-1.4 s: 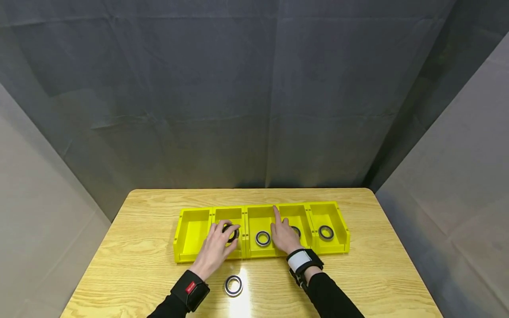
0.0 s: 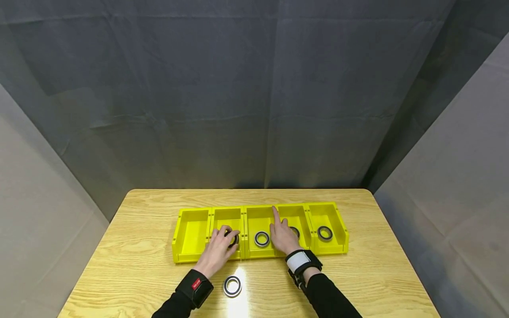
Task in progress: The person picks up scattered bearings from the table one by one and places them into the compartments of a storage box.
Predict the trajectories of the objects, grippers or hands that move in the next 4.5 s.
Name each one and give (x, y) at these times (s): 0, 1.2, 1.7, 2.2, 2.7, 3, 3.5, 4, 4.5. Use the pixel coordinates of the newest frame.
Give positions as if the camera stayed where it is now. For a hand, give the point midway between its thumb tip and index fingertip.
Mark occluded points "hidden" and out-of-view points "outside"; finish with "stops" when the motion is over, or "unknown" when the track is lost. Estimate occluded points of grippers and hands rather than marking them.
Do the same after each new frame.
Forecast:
left hand: (241, 237) (240, 238) (240, 240) (240, 237) (237, 239) (237, 241) (242, 250) (250, 258) (259, 270)

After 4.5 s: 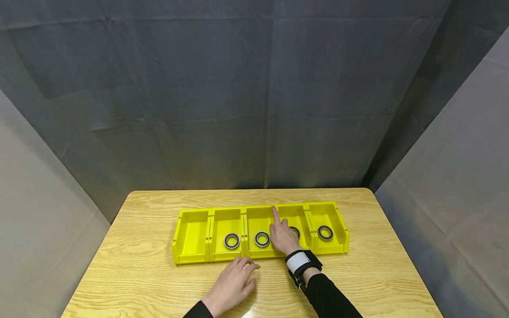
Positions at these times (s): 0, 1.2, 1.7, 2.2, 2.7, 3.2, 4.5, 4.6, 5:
black and silver ring bearing: (232, 287) (232, 287) (232, 287) (232, 287) (233, 286) (233, 285) (222, 263) (220, 260) (214, 253)
left hand: (259, 271) (271, 301) (271, 305) (264, 298) (253, 292) (244, 288) (232, 265) (230, 262) (224, 254)

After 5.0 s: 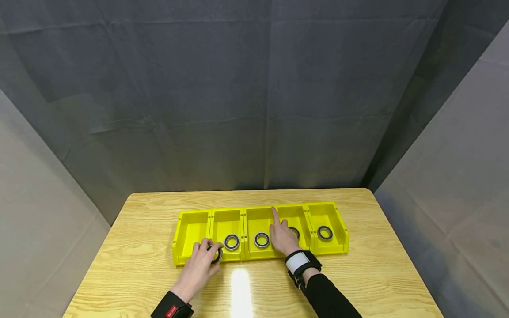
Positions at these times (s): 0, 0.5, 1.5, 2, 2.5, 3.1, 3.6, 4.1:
black and silver ring bearing: (214, 254) (210, 247) (200, 236) (197, 232) (196, 231) (196, 237) (199, 241) (199, 241)
left hand: (224, 254) (220, 246) (211, 234) (208, 230) (207, 228) (205, 235) stops

